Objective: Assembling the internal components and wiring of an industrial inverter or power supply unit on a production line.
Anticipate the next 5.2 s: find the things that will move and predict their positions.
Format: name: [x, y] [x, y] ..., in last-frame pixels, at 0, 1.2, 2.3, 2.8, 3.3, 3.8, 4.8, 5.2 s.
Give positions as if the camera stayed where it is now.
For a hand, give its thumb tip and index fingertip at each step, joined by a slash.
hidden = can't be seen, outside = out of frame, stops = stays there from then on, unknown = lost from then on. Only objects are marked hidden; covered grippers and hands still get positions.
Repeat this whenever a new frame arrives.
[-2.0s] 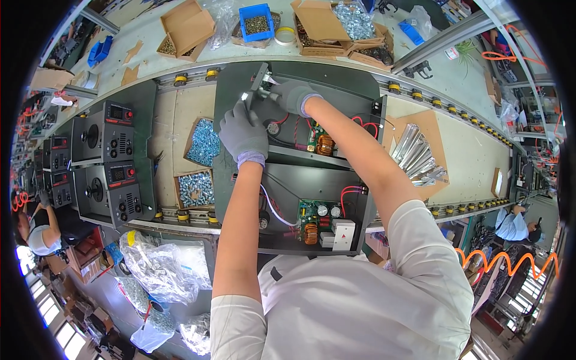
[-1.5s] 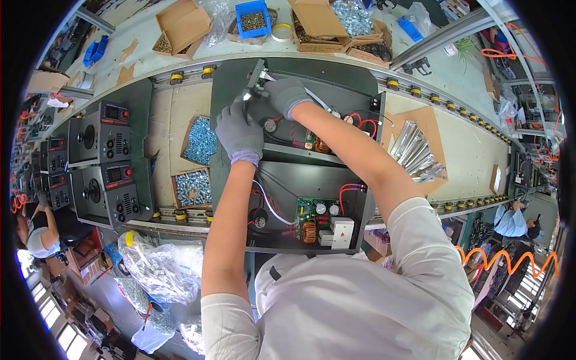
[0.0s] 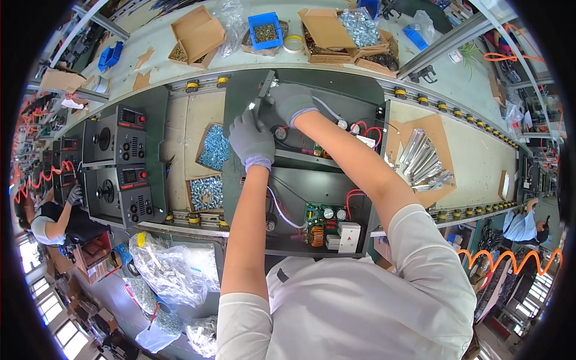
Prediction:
white ribbon cable: [324, 105] [320, 85] [313, 72] stops
black wire with white connector: [252, 107] [256, 106] [246, 108] [246, 110] [240, 114] [233, 116] [226, 118] [219, 118]
right hand: [275, 98]/[276, 98] [276, 92]/[268, 82] [354, 114]/[342, 111] [306, 99]/[304, 95] [288, 82]/[286, 79] [274, 87]/[268, 89] [274, 92]/[274, 91] [270, 89]/[276, 86]

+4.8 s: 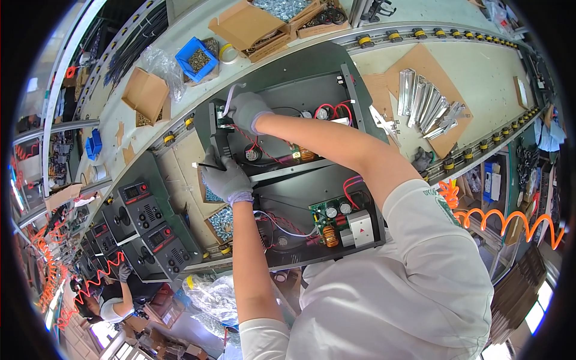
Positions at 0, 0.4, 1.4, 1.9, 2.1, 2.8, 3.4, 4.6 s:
white ribbon cable: [231, 90] [231, 90] [231, 90] [231, 90] [231, 90] [206, 105] [214, 110] [214, 110]
black wire with white connector: [198, 165] [193, 168] [188, 171] [188, 173] [189, 173] [197, 168] [206, 154] [228, 122]
left hand: [222, 158]/[210, 149] [221, 158]/[209, 149] [219, 160]/[207, 150] [218, 161]/[205, 152] [219, 162]/[205, 152] [221, 161]/[210, 151] [230, 155]/[216, 153] [233, 149]/[211, 143]
right hand: [232, 113]/[233, 111] [228, 111]/[234, 104] [232, 110]/[234, 106] [225, 111]/[229, 107] [225, 112]/[229, 106] [225, 105]/[209, 104] [213, 159]/[206, 150] [236, 104]/[238, 102]

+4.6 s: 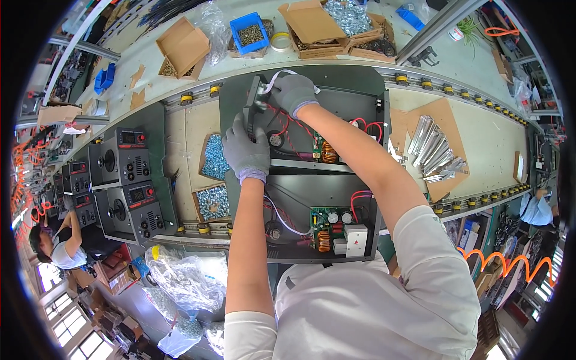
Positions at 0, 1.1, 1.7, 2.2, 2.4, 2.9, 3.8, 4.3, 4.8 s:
white ribbon cable: [286, 71] [286, 71] [286, 71] [286, 71] [286, 71] [286, 71] [286, 71] [286, 71] [302, 77]
black wire with white connector: [263, 102] [273, 106] stops
right hand: [273, 89]/[275, 89] [270, 88]/[276, 86] [272, 89]/[275, 89] [270, 88]/[274, 88] [273, 88]/[277, 90] [270, 88]/[275, 89] [265, 87]/[249, 76] [283, 94]/[279, 79] [326, 59]/[319, 54]

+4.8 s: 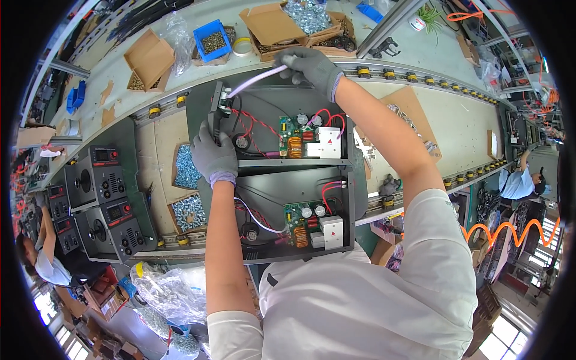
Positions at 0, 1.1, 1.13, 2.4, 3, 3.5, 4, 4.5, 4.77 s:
open gray inverter chassis: [281, 124] [282, 125] [282, 124] [285, 131] [282, 127] [282, 127] [282, 127] [308, 123] [303, 124]
white ribbon cable: [261, 76] [256, 114] [256, 114] [249, 113] [251, 106] stops
left hand: [221, 135]/[203, 124] [221, 133]/[204, 122] [222, 133]/[205, 122] [226, 131]/[210, 120] [246, 133]/[236, 113] [279, 127]/[272, 123] [273, 128]/[265, 123] [268, 140]/[260, 134] [268, 139]/[259, 133]
right hand: [285, 58]/[278, 54] [286, 134]/[281, 133] [286, 133]/[281, 133] [296, 132]/[294, 129] [292, 127]/[290, 124] [288, 122]/[283, 119] [286, 123]/[280, 119] [346, 120]/[349, 111] [344, 133]/[347, 124]

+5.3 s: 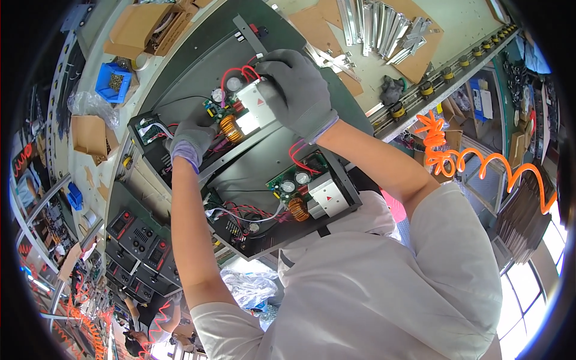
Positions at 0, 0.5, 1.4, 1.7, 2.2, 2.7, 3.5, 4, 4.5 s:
open gray inverter chassis: [212, 110] [212, 108] [212, 108] [212, 108] [236, 66] [261, 59] stops
open gray inverter chassis: [274, 194] [274, 194] [274, 194] [274, 194] [297, 148] [320, 154] stops
dark green conveyor pallet: [249, 149] [249, 149] [247, 142] [248, 131] [265, 101] [279, 106] stops
flat silver metal strip: hidden hidden hidden [344, 30] [360, 107] [228, 201] [203, 200] [203, 217] [215, 253]
flat silver metal strip: hidden hidden hidden [342, 7] outside [175, 191] [207, 154] [192, 122] [192, 122]
left hand: [213, 126]/[206, 123] [210, 129]/[200, 122] [243, 241]/[226, 240] [220, 240]/[215, 237] [253, 192]/[238, 189] [251, 211]/[250, 194] [218, 200]/[209, 203] [214, 207]/[212, 207] [234, 251]/[233, 235]
right hand: [263, 85]/[261, 71] [305, 71]/[303, 63] [305, 49]/[309, 49] [342, 19]/[347, 18] [368, 59]/[351, 46] [209, 215]/[211, 203] [225, 175]/[219, 158] [261, 219]/[244, 215] [251, 252]/[231, 242]

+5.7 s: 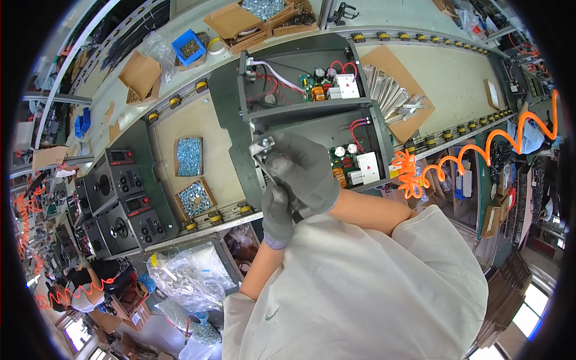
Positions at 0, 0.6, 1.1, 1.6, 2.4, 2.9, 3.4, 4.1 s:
flat silver metal strip: [273, 176] [326, 182] [321, 188] hidden hidden [336, 184] [245, 205] [226, 231]
left hand: [276, 187]/[292, 178] [279, 206]/[248, 179] [291, 207]/[260, 179] [296, 213]/[263, 182] [292, 209]/[261, 179] [295, 217]/[256, 182] [261, 206]/[261, 194] [201, 230]/[207, 210]
right hand: [273, 152]/[260, 149] [285, 193]/[285, 188] [283, 201]/[284, 198] [285, 202]/[281, 197] [286, 200]/[282, 200] [288, 201]/[281, 201] [240, 184]/[232, 176] [288, 202]/[285, 200]

